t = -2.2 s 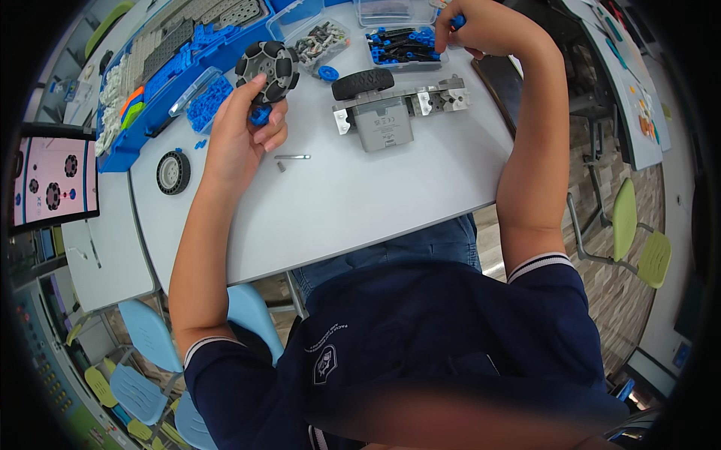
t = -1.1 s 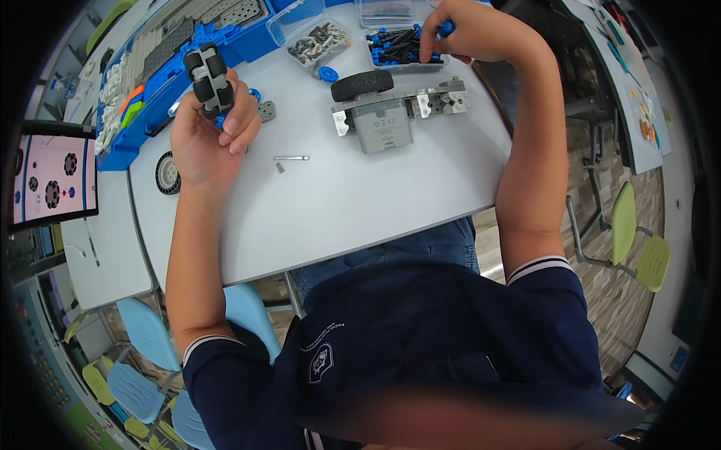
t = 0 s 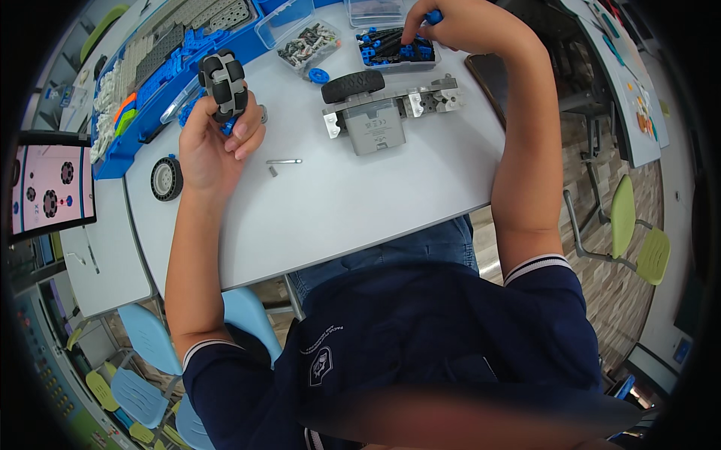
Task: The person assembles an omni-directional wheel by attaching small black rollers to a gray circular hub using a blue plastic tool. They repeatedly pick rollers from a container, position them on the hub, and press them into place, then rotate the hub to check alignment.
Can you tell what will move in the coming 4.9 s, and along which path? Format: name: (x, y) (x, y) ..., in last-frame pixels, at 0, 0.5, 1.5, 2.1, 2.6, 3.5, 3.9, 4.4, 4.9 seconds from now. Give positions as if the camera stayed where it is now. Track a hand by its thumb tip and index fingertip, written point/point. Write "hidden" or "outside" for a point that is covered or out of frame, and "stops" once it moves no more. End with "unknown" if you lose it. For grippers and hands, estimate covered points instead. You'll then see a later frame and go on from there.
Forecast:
gray omni wheel with black rollers: (223, 84) (223, 85) (222, 85) (222, 87) (224, 88) (227, 88) (227, 88) (232, 98) (230, 100)
blue and gray pin tool: (434, 17) (429, 32) hidden hidden (476, 16) (416, 23) (417, 25) (418, 21) (409, 24)
right hand: (435, 33)/(412, 40) (432, 48)/(406, 55) outside (476, 7)/(464, 7) (478, 27)/(457, 32) (417, 37)/(381, 35) (415, 39)/(389, 39) (415, 32)/(384, 29) (404, 35)/(380, 36)

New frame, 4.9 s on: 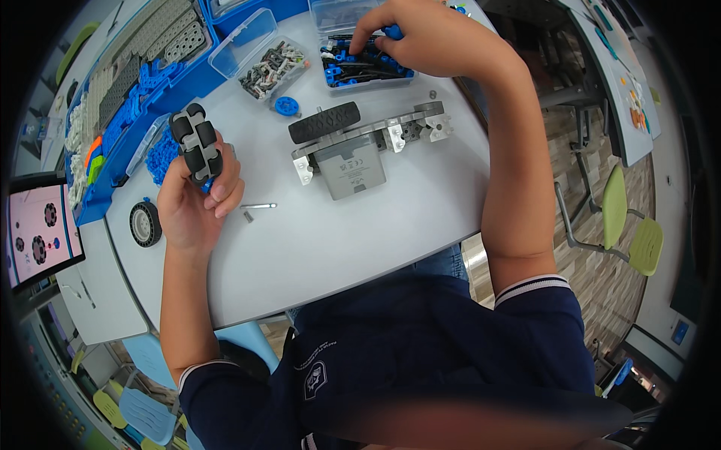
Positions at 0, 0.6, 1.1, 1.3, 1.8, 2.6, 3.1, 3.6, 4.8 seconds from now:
gray omni wheel with black rollers: (196, 143) (200, 137) (207, 134) (215, 133) (261, 125) (266, 123) (251, 133) stops
blue and gray pin tool: (392, 32) (378, 29) (370, 34) (377, 33) (377, 44) (376, 43) (380, 27) (391, 20) (382, 32)
small blue round hub piece: (207, 186) (208, 181) (211, 183) (215, 182) hidden hidden (235, 178) stops
left hand: (188, 142)/(212, 150) (191, 141)/(217, 145) (193, 142)/(223, 145) (202, 138)/(228, 148) (258, 127)/(262, 139) (265, 119)/(268, 138) (246, 127)/(253, 146) stops
right hand: (387, 46)/(360, 47) (365, 42)/(347, 45) (360, 48)/(349, 50) (361, 46)/(352, 49) (355, 49)/(356, 42) (361, 49)/(361, 43) (351, 49)/(357, 44) (359, 44)/(365, 41) (363, 52)/(359, 50)

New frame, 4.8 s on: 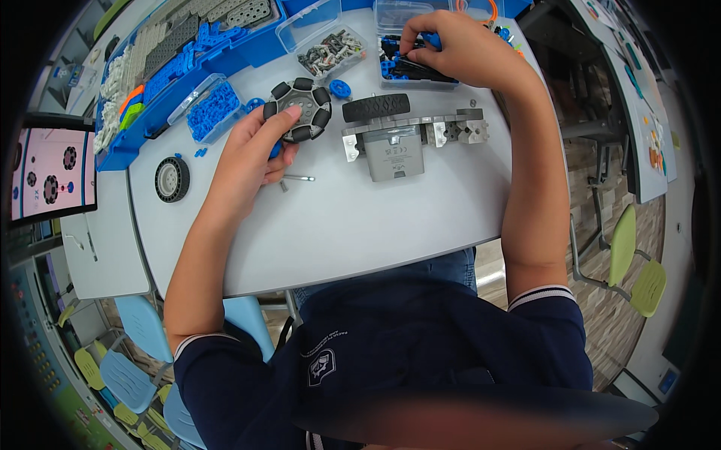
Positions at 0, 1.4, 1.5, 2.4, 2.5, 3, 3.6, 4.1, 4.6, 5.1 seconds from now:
gray omni wheel with black rollers: (297, 109) (296, 114) (297, 114) (294, 110) (294, 110) (294, 111) (293, 111) (294, 112) (298, 109) (316, 102)
blue and gray pin tool: (431, 39) (428, 54) (428, 54) (443, 54) (438, 55) (449, 35) (427, 47) (427, 36) (403, 52) hidden
left hand: (296, 105)/(299, 122) (293, 110)/(292, 131) (293, 110)/(291, 131) (289, 106)/(293, 119) (289, 106)/(293, 120) (289, 106)/(293, 121) (286, 107)/(293, 119) (289, 107)/(293, 120) (296, 105)/(294, 125) (317, 100)/(312, 116)
right hand: (411, 55)/(408, 52) (422, 66)/(401, 68) (419, 67)/(398, 68) (452, 74)/(429, 79) (443, 71)/(415, 73) (442, 51)/(415, 48) (425, 59)/(403, 60) (413, 47)/(396, 52) (397, 57)/(388, 55) (388, 52)/(391, 44)

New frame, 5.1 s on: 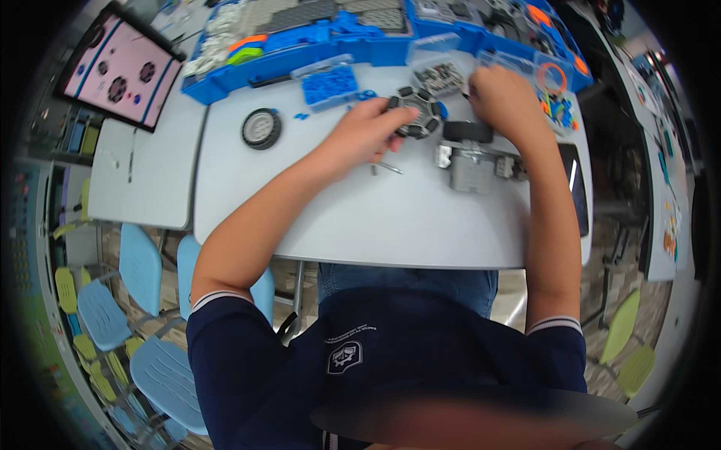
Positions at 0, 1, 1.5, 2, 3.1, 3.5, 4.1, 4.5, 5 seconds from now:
gray omni wheel with black rollers: (415, 112) (419, 113) (411, 113) (400, 112) stops
blue and gray pin tool: hidden hidden (522, 91) (547, 101) (545, 96) (542, 102) (556, 117) (565, 126) (574, 137)
clear box of blue and black parts: (496, 84) (496, 84) (496, 84) (496, 84) (496, 84) (501, 118) (499, 119) (502, 115) (500, 112)
left hand: (419, 111)/(405, 124) (426, 111)/(413, 127) (416, 111)/(403, 121) (398, 107)/(390, 121) (391, 105)/(384, 119) stops
right hand: (473, 94)/(477, 88) (472, 100)/(479, 96) (503, 96)/(508, 93) (530, 107)/(531, 108) (540, 110)/(527, 103) (537, 115)/(523, 109) (525, 83)/(532, 86) (534, 83)/(534, 87) (541, 87)/(538, 91)

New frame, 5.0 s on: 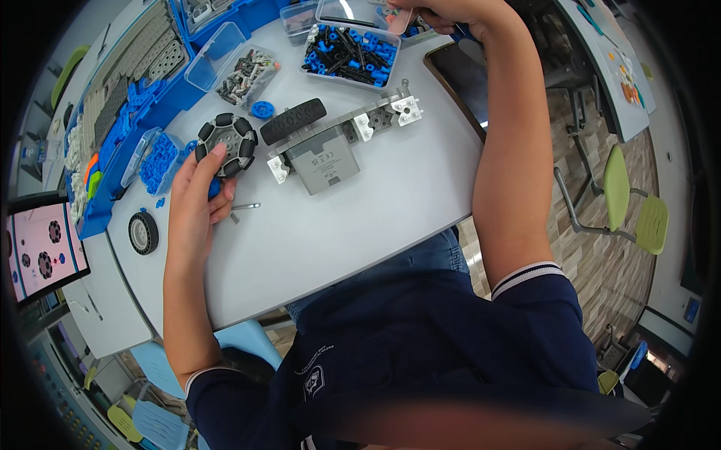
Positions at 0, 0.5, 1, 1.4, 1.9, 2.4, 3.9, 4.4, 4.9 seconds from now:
gray omni wheel with black rollers: (226, 145) (230, 151) (246, 158) stops
blue and gray pin tool: (462, 32) (467, 31) (458, 23) (416, 38) (344, 76) (297, 86) (338, 76) stops
clear box of blue and black parts: (350, 55) (336, 28) (330, 27) (257, 77) (173, 153) (151, 165) hidden hidden hidden
small blue round hub piece: (214, 188) (214, 186) (214, 185) (209, 200) (198, 175) (167, 179) hidden hidden hidden
left hand: (218, 142)/(229, 149) (228, 151)/(227, 158) (237, 151)/(219, 147) (267, 173)/(167, 118) (265, 152)/(161, 120) (210, 173)/(136, 114) unknown
right hand: outside/(390, 4) outside outside outside/(333, 5) (262, 6)/(262, 21) (191, 5)/(201, 21) (228, 28)/(223, 40) (217, 48)/(222, 59) (222, 37)/(223, 51)

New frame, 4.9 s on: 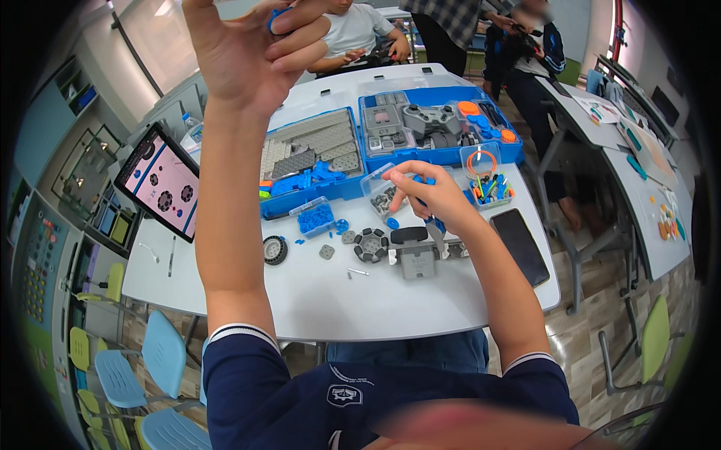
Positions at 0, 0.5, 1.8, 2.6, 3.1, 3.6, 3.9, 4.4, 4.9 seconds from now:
blue and gray pin tool: (433, 216) (437, 216) (501, 200) hidden hidden hidden hidden hidden hidden
clear box of blue and black parts: (188, 67) (209, 7) (442, 193) (432, 214) stops
small blue round hub piece: (278, 19) (255, 25) (368, 201) (315, 226) stops
left hand: outside (140, 20)/outside (405, 206)/(388, 188) (338, 210)/(335, 209) (345, 216)/(344, 214) stops
right hand: (390, 174)/(384, 180) (396, 169)/(390, 173) (454, 177)/(453, 179) (483, 164)/(489, 167) (511, 188)/(520, 183) (509, 179)/(520, 176) (509, 192)/(518, 185) (496, 171)/(505, 164) (502, 193)/(511, 188)

